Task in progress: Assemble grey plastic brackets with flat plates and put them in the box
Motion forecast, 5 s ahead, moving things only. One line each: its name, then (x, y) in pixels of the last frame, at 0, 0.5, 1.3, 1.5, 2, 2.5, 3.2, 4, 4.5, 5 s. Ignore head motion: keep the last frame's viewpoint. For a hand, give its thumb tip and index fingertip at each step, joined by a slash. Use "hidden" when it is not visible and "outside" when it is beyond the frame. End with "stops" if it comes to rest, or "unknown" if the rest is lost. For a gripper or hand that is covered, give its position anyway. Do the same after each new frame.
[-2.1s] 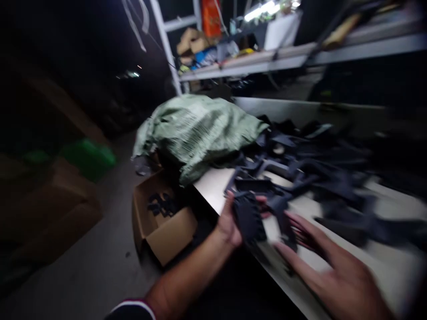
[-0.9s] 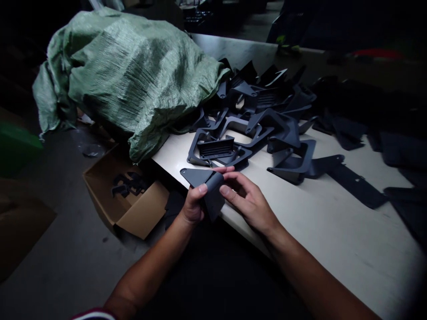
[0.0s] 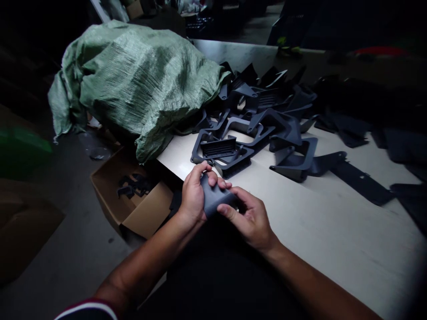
grey bracket with ribbed underside: (216, 196) (228, 205) (241, 207) (243, 203) (242, 190) (229, 226) (247, 238) (247, 249) (258, 275) (254, 260)
left hand: (207, 162)/(211, 170) (203, 157)/(210, 162) (227, 179)/(217, 194) (229, 184)/(216, 194) (225, 192)/(217, 198) (235, 205)/(242, 208) (247, 218)/(252, 221) (245, 224)/(247, 224) unknown
right hand: (217, 205)/(218, 197) (247, 199)/(240, 206) (243, 183)/(255, 206) (254, 173)/(252, 186) (252, 200)/(235, 204) (234, 250)/(231, 248) (248, 260)/(241, 219) (269, 268)/(250, 257) (287, 287)/(266, 288) (285, 277)/(265, 272)

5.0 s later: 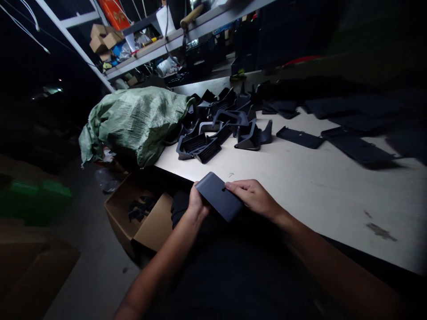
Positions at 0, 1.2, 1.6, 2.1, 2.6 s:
grey bracket with ribbed underside: (219, 196) (213, 182) (207, 184) (206, 182) (200, 187)
left hand: (204, 179)/(207, 183) (198, 180)/(206, 186) (206, 171)/(213, 174) (202, 170)/(208, 173) (193, 175)/(197, 180)
right hand: (224, 184)/(224, 197) (214, 181)/(210, 183) (209, 187)/(204, 187) (209, 189)/(209, 191) (211, 185)/(205, 186)

